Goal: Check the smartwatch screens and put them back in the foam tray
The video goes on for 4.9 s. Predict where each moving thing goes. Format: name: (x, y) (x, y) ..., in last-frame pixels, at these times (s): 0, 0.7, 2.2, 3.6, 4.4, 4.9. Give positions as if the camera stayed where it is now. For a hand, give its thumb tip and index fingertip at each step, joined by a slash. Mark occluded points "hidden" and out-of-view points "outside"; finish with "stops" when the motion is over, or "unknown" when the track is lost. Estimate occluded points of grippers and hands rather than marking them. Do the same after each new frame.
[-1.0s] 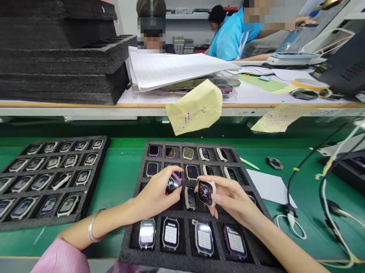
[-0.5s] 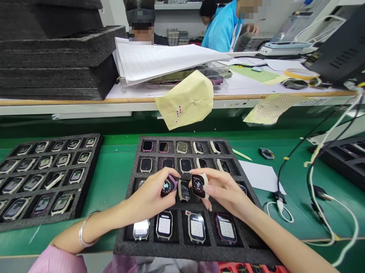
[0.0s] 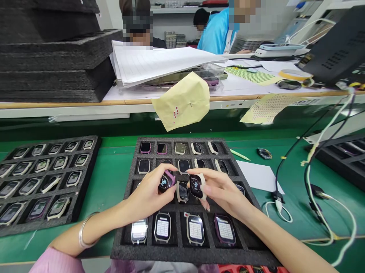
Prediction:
purple smartwatch: (167, 181) (166, 188) (166, 181) (162, 188) (163, 190) (162, 191)
left hand: (174, 185)/(178, 173) (173, 191)/(178, 179) (169, 187)/(173, 171) (173, 196)/(174, 182) (169, 198)/(176, 184) (168, 199)/(175, 185)
right hand: (200, 184)/(187, 171) (198, 186)/(185, 173) (193, 183)/(181, 169) (194, 194)/(184, 173) (197, 191)/(181, 173) (197, 194)/(181, 175)

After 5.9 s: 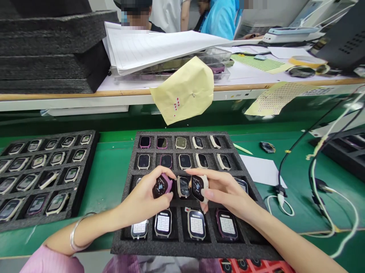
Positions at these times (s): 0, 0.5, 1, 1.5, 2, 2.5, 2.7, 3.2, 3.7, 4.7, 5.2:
purple smartwatch: (162, 186) (160, 186) (167, 178) (170, 182) (163, 182) (165, 187) (165, 186) (166, 190) (165, 190) (165, 191) (165, 188)
white smartwatch: (199, 187) (203, 188) (196, 179) (198, 183) (193, 180) (197, 185) (197, 186) (199, 188) stops
left hand: (168, 192)/(174, 178) (168, 193)/(172, 180) (170, 181)/(174, 167) (174, 182)/(178, 171) (175, 189)/(174, 177) (175, 195)/(177, 181) (173, 194)/(177, 181) (172, 198)/(180, 183) (173, 200)/(178, 185) (169, 198)/(177, 185) (171, 196)/(176, 184)
right hand: (201, 191)/(184, 170) (207, 191)/(190, 171) (197, 177)/(185, 165) (195, 179)/(186, 165) (198, 182)/(186, 161) (200, 193)/(188, 168) (201, 191)/(187, 169) (201, 191)/(185, 173) (201, 192)/(185, 174) stops

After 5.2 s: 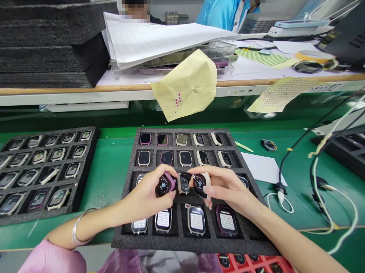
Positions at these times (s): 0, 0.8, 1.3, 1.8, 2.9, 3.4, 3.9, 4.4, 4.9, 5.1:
white smartwatch: (201, 185) (194, 182) (197, 181) (192, 178) (195, 186) (196, 188) (196, 188) (195, 187) (199, 187) (200, 186)
left hand: (171, 193)/(177, 181) (174, 184)/(177, 168) (175, 186)/(181, 170) (176, 186)/(174, 174) (172, 193)/(180, 178) (172, 194)/(181, 178) (173, 196)/(181, 180) (172, 193)/(180, 178) (172, 192)/(179, 177) (171, 192)/(177, 178)
right hand: (203, 188)/(189, 171) (196, 182)/(181, 167) (196, 180)/(184, 163) (200, 180)/(186, 160) (199, 189)/(184, 172) (200, 190)/(184, 172) (199, 190)/(184, 171) (199, 188)/(185, 170) (203, 188)/(188, 170) (205, 187)/(190, 171)

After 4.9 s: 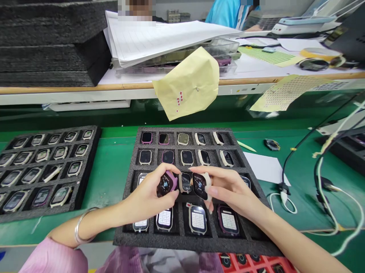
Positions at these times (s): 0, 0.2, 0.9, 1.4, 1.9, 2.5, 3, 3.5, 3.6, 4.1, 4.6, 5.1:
purple smartwatch: (167, 184) (166, 184) (167, 177) (173, 178) (174, 178) (169, 182) (165, 180) (166, 180) (166, 182) (163, 179) stops
white smartwatch: (201, 186) (203, 185) (197, 180) (199, 180) (200, 182) (214, 183) hidden hidden hidden (212, 184) (212, 184) hidden
white smartwatch: (185, 183) (185, 183) (185, 183) (185, 183) (185, 183) (185, 183) (183, 182) (184, 183) (186, 184) (193, 165) (171, 144) (177, 146)
white smartwatch: (145, 156) (145, 156) (145, 156) (145, 156) (145, 156) (145, 156) (145, 156) (145, 156) (145, 156) (148, 156) (146, 144) (150, 153)
left hand: (174, 191)/(181, 176) (172, 191)/(179, 177) (178, 185)/(178, 167) (174, 184)/(180, 167) (178, 183)/(181, 168) (178, 182)/(179, 174) (172, 188)/(174, 171) (174, 199)/(175, 171) (175, 198)/(177, 174) (150, 154)/(146, 156) (152, 138)/(156, 140) (161, 156)/(163, 145)
right hand: (205, 188)/(190, 169) (207, 186)/(192, 170) (202, 178)/(188, 163) (198, 176)/(187, 165) (196, 180)/(186, 168) (215, 191)/(203, 171) (187, 180)/(184, 177) (186, 190)/(187, 179) (187, 191)/(189, 179) (187, 166)/(188, 165) (182, 153)/(173, 139) (187, 155)/(175, 144)

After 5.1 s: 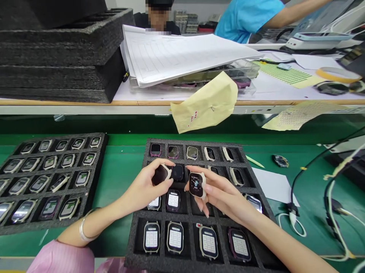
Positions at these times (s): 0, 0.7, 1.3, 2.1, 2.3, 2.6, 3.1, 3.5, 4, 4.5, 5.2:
white smartwatch: (197, 184) (195, 187) (194, 189) (194, 191) (193, 191) (193, 191) (195, 195) (199, 196) (198, 190) (200, 191) (196, 199)
white smartwatch: (161, 175) (168, 185) (168, 183) (168, 185) (167, 186) (168, 184) (167, 189) (165, 191) (170, 184) (171, 186) (170, 188)
left hand: (172, 179)/(175, 166) (175, 191)/(179, 177) (176, 190)/(179, 175) (175, 191)/(178, 175) (174, 192)/(177, 180) (174, 191)/(177, 179) (175, 196)/(178, 182) (173, 196)/(176, 183) (173, 195)/(176, 170) (175, 190)/(179, 175) (178, 187)/(179, 178)
right hand: (202, 183)/(187, 166) (199, 186)/(186, 170) (198, 189)/(184, 173) (196, 190)/(184, 173) (194, 190)/(182, 174) (194, 191)/(182, 176) (197, 194)/(185, 180) (202, 197)/(188, 180) (198, 186)/(187, 171) (198, 191)/(186, 171) (199, 207)/(189, 186)

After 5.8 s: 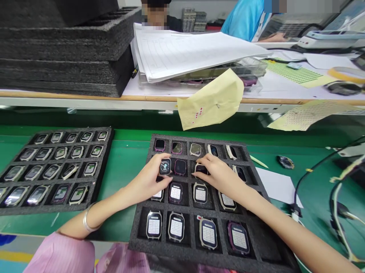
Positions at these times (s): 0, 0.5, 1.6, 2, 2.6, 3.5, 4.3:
white smartwatch: (165, 166) (169, 163) (174, 177) (174, 174) (173, 175) (174, 175) (171, 176)
white smartwatch: (201, 169) (202, 163) (206, 171) (205, 171) (204, 174) (204, 173) (209, 174)
left hand: (171, 178)/(173, 159) (180, 171)/(177, 156) (181, 183)/(180, 173) (180, 180)/(179, 171) (178, 179)/(178, 171) stops
right hand: (195, 172)/(196, 169) (200, 164)/(192, 149) (208, 175)/(195, 160) (205, 175)/(193, 160) (203, 178)/(192, 163) (200, 178)/(190, 164) (208, 178)/(197, 163)

